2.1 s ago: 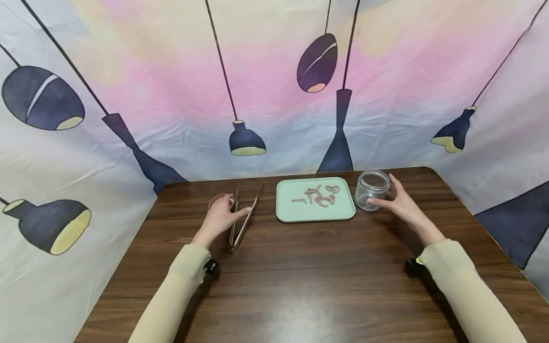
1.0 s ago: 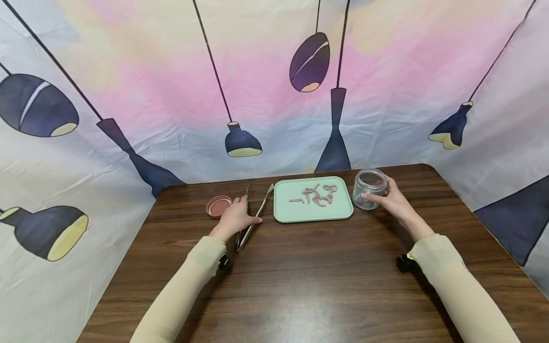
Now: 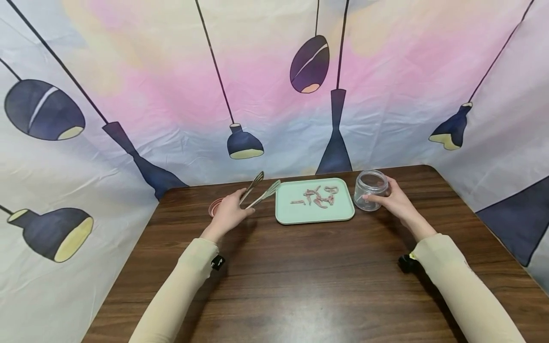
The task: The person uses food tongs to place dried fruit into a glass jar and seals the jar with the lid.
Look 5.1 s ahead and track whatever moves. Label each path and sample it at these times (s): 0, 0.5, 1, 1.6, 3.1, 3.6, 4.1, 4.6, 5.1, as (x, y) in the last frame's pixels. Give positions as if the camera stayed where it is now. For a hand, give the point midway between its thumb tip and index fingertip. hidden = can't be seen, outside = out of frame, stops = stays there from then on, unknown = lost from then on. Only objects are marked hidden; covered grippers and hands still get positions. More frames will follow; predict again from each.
metal food tongs: (253, 197) (267, 199) (275, 201) (279, 206) (283, 209) (280, 204) (273, 190) (287, 183) (321, 173)
clear glass jar: (371, 191) (371, 198) (373, 207) stops
straight dried fruit strip: (298, 202) (298, 202) (298, 202) (298, 202) (298, 202) (296, 196) (294, 179) (307, 171) (344, 161)
left hand: (243, 198) (257, 201) (265, 204) (269, 209) (270, 215) (268, 210) (265, 195) (277, 189) (312, 180)
right hand: (368, 184) (370, 191) (372, 201) stops

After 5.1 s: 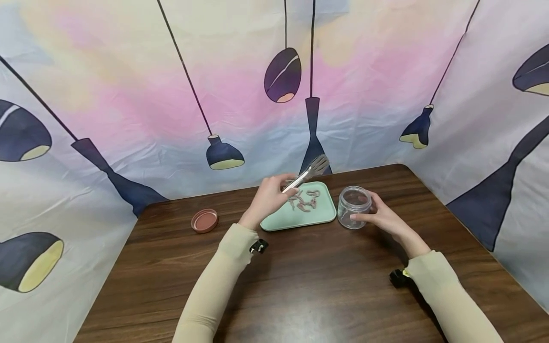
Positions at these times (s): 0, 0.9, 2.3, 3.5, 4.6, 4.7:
metal food tongs: (301, 177) (335, 193) (330, 199) (332, 201) (285, 190) (281, 191)
straight dried fruit strip: (323, 164) (363, 179) (354, 189) hidden hidden hidden
left hand: (293, 184) (325, 201) (320, 206) (321, 206) (276, 195) (271, 195)

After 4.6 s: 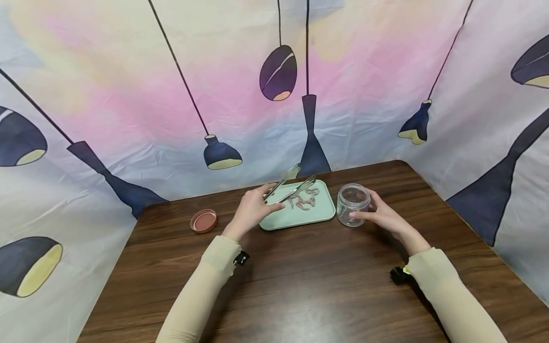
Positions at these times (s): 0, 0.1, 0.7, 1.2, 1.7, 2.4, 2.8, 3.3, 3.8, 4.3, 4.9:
metal food tongs: (283, 189) (279, 190) (273, 201) (272, 207) (273, 209) (272, 211) (273, 211) (268, 214) (266, 213) (264, 209) (257, 193)
pink dried fruit strip: (292, 204) (292, 204) hidden hidden hidden hidden (289, 203) (284, 206) (283, 205) (280, 199) (273, 180)
left hand: (274, 195) (269, 195) (264, 207) (261, 211) (261, 216) (259, 217) (260, 218) (255, 222) (254, 221) (253, 217) (247, 200)

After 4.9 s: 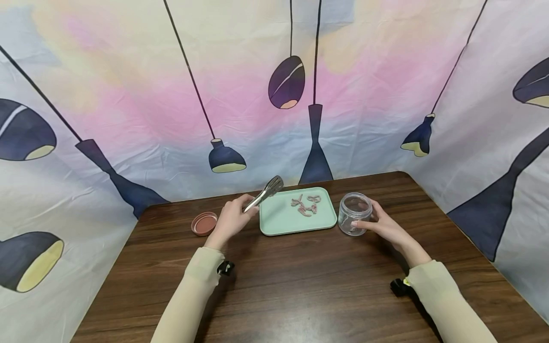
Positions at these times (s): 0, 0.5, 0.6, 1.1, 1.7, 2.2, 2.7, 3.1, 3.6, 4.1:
metal food tongs: (260, 197) (266, 190) (269, 189) (280, 184) (306, 183) (325, 184) (336, 189) (337, 197) (336, 201) (331, 201)
pink dried fruit strip: (277, 185) (283, 177) (286, 176) (298, 172) (326, 171) (346, 172) (358, 178) (358, 188) (357, 193) hidden
left hand: (250, 204) (257, 198) (260, 198) (271, 192) (296, 192) (317, 193) (325, 198) (325, 207) (324, 210) (321, 209)

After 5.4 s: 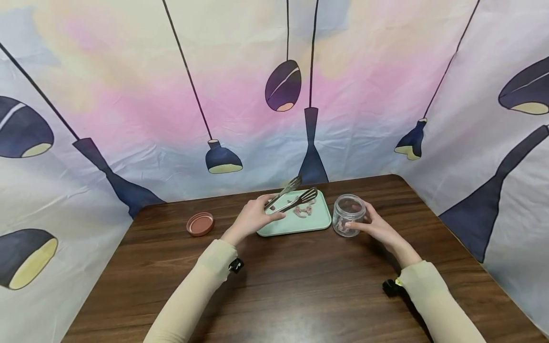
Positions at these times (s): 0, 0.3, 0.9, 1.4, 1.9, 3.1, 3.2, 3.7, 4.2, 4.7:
metal food tongs: (286, 199) (282, 207) (281, 220) (283, 220) (283, 220) (277, 211) (277, 209) (287, 203) (305, 196) (320, 198)
curved dried fruit strip: (298, 213) (298, 213) (298, 213) (298, 213) (298, 212) (296, 202) (296, 201) (308, 194) (332, 186) (349, 189)
left hand: (274, 205) (270, 213) (268, 226) (271, 226) (269, 228) (267, 219) (266, 217) (276, 211) (295, 203) (308, 205)

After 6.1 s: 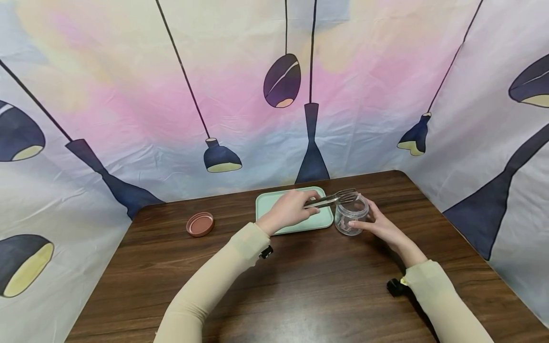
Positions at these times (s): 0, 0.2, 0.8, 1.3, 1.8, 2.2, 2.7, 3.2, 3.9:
metal food tongs: (327, 200) (327, 200) (327, 201) (326, 200) (321, 194) (301, 190) (269, 182) (270, 192) (276, 205)
left hand: (314, 206) (315, 207) (314, 207) (312, 207) (306, 200) (289, 195) (259, 187) (256, 197) (262, 210)

